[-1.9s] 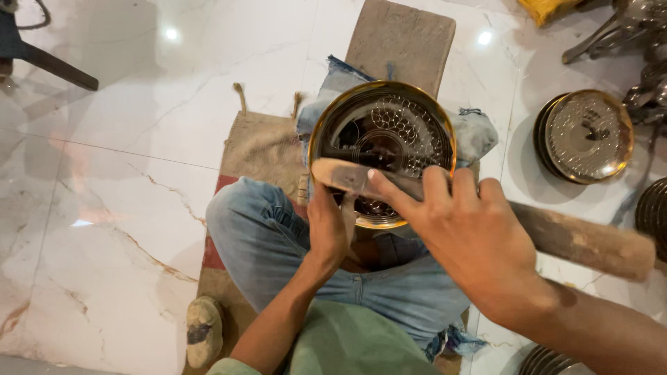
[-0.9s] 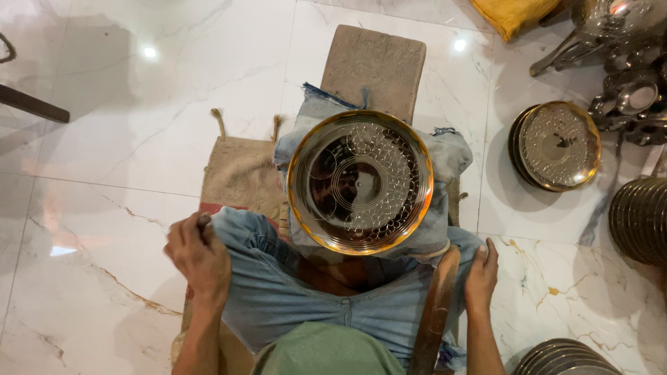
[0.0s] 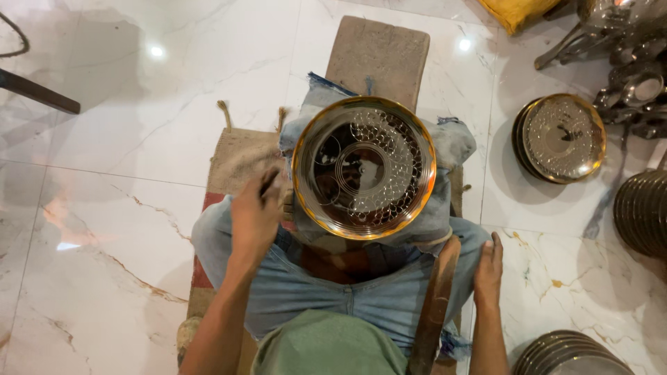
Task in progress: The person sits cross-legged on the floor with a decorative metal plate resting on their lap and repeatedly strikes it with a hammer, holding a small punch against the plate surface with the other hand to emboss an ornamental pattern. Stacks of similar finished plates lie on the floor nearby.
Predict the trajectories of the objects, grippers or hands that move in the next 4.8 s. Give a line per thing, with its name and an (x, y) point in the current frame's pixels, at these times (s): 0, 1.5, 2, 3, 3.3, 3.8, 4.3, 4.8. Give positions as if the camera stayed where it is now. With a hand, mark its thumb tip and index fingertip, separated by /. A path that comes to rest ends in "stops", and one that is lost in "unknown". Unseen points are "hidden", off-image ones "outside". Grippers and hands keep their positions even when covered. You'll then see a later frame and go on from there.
wooden mallet stick: (435, 307) (460, 296) (476, 248) (454, 203) (442, 268) (439, 303) (476, 281) (450, 222)
small metal punch: (267, 185) (393, 230) (348, 182) (367, 193) (390, 219) (400, 224) (397, 227) (337, 203)
left hand: (274, 184)/(272, 167) (378, 238)/(402, 233) (366, 194)/(356, 174) (368, 213)/(377, 189) (376, 230)/(395, 215) (386, 239)/(414, 225) (382, 237)/(407, 225) (356, 211)/(342, 195)
right hand: (491, 229)/(495, 218) (423, 294)/(446, 287) (445, 267)/(480, 240) (473, 232)/(458, 177) (436, 285)/(471, 249) (410, 316)/(461, 291) (435, 292)/(471, 265) (453, 248)/(453, 192)

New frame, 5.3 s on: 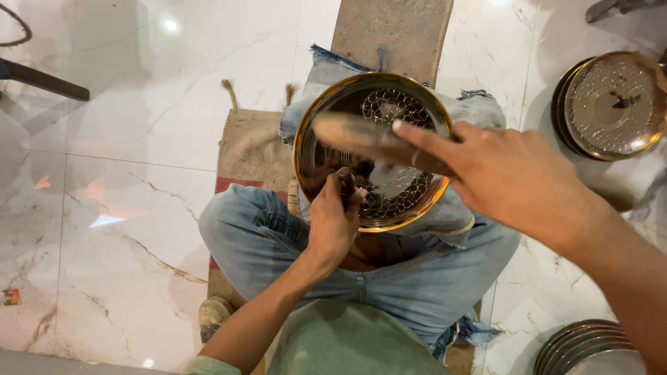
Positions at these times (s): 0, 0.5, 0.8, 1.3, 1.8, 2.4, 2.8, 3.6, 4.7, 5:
wooden mallet stick: (459, 159) (501, 216) (489, 264) (477, 275) (501, 237) (482, 164) (496, 163) (489, 265) (482, 171) (509, 171)
small metal punch: (346, 182) (391, 186) (407, 213) (413, 207) (405, 196) (349, 184) (347, 186) (406, 214) (372, 174) (342, 181)
left hand: (360, 190)/(348, 178) (386, 201)/(397, 178) (391, 227)/(418, 214) (398, 222)/(423, 207) (393, 211)/(416, 191) (364, 192)/(349, 173) (363, 191)/(352, 176) (392, 228)/(415, 212) (377, 189)/(376, 166) (362, 186)/(347, 177)
right hand: (457, 173)/(397, 112) (485, 222)/(490, 167) (455, 279)/(501, 250) (448, 284)/(498, 261) (466, 259)/(498, 217) (483, 183)/(438, 123) (452, 164)/(409, 104) (458, 277)/(484, 244) (475, 195)/(479, 120) (492, 172)/(431, 120)

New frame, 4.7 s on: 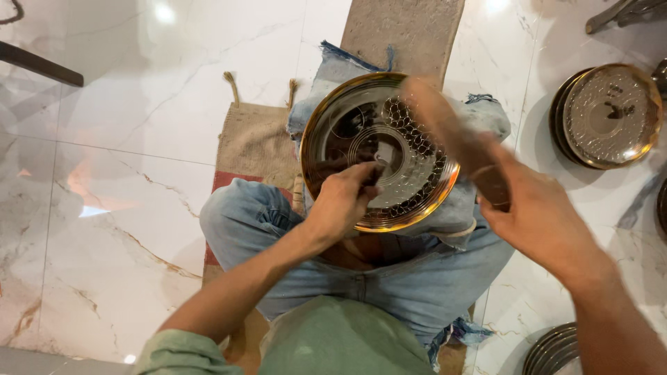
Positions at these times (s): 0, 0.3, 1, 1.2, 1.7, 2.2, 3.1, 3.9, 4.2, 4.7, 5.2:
wooden mallet stick: (485, 175) (512, 176) (498, 179) (503, 217) (481, 261) (472, 256) (515, 185) (484, 168) (490, 216) (489, 259) (524, 259)
small metal punch: (373, 174) (344, 180) (370, 177) (391, 185) (407, 179) (414, 199) (345, 177) (376, 169) (395, 177) (390, 140) (415, 193)
left hand: (378, 189)/(378, 166) (363, 186)/(349, 176) (376, 190)/(378, 167) (384, 197)/(398, 175) (406, 201)/(425, 178) (402, 209)/(429, 195) (365, 181)/(349, 177) (382, 185)/(385, 164) (393, 196)/(404, 176) (396, 167)/(403, 142) (397, 202)/(426, 189)
right hand: (476, 199)/(484, 124) (494, 176)/(437, 123) (492, 199)/(454, 133) (499, 232)/(478, 177) (452, 271)/(502, 241) (460, 266)/(483, 232) (485, 176)/(421, 138) (483, 185)/(485, 118) (482, 235)/(498, 187) (458, 272)/(513, 239) (482, 259)/(545, 251)

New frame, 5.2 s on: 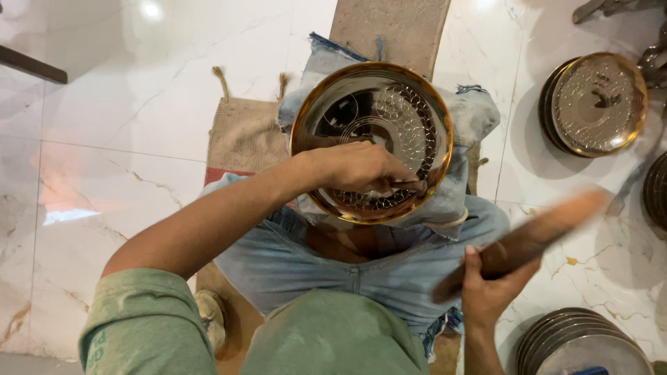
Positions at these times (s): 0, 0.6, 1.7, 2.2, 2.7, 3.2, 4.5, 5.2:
wooden mallet stick: (516, 248) (465, 155) (509, 169) (486, 153) (485, 206) (480, 219) (501, 157) (495, 118)
small metal punch: (407, 185) (366, 155) (344, 171) (374, 161) (394, 155) (405, 167) (342, 169) (368, 152)
left hand: (389, 195)/(419, 181) (374, 171)/(371, 151) (360, 167)/(349, 161) (379, 172)/(379, 156) (379, 172)/(403, 143) (382, 174)/(413, 162) (357, 164)/(345, 153) (374, 165)/(371, 145)
right hand: (475, 249)/(536, 239) (468, 177)/(478, 101) (454, 155)/(387, 117) (479, 175)/(499, 109) (474, 223)/(488, 164) (473, 232)/(494, 195) (454, 154)/(382, 111) (468, 150)/(512, 69)

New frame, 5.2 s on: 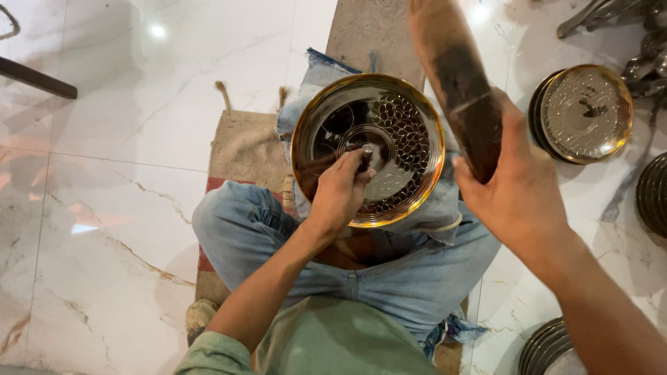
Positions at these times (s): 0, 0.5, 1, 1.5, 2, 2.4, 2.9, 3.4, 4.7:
wooden mallet stick: (474, 120) (450, 282) (426, 297) (426, 297) (426, 297) (466, 270) (544, 153) (485, 175) (485, 241)
small metal punch: (365, 160) (220, 131) (233, 136) (239, 132) (222, 131) (365, 165) (369, 159) (383, 166) (398, 196)
left hand: (371, 173)/(367, 154) (234, 123)/(224, 115) (244, 120)/(233, 113) (253, 113)/(243, 107) (246, 125)/(227, 114) (379, 181)/(372, 147) (382, 175)/(378, 144) (387, 183)/(392, 158) (383, 210)/(410, 190)
right hand: (458, 155)/(495, 78) (429, 282)/(467, 261) (436, 202)/(445, 200) (450, 134)/(458, 130) (431, 272)/(470, 252) (456, 267)/(484, 246) (479, 179)/(533, 135) (477, 193)/(480, 145) (455, 246)/(490, 221)

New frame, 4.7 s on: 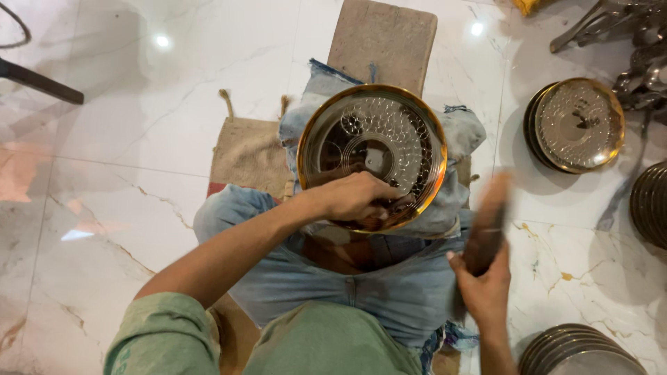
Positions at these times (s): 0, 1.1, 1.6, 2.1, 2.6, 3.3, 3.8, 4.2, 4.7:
wooden mallet stick: (482, 248) (502, 229) (487, 249) (478, 227) (474, 178) (530, 185) (486, 252) (469, 258) (466, 171)
small metal punch: (396, 203) (415, 172) (416, 187) (409, 174) (367, 160) (394, 168) (413, 193) (409, 192) (374, 165)
left hand: (382, 216)/(409, 198) (400, 188)/(424, 167) (401, 198)/(430, 184) (396, 188)/(418, 171) (377, 174)/(371, 155) (392, 184)/(403, 157) (395, 205)/(423, 192) (395, 203)/(419, 187) (380, 181)/(379, 155)
right hand: (452, 253)/(487, 229) (466, 243)/(517, 210) (450, 260)/(493, 233) (457, 249)/(496, 208) (466, 196)/(442, 119) (489, 205)/(565, 161) (449, 261)/(499, 240) (440, 263)/(489, 240) (468, 187)/(474, 122)

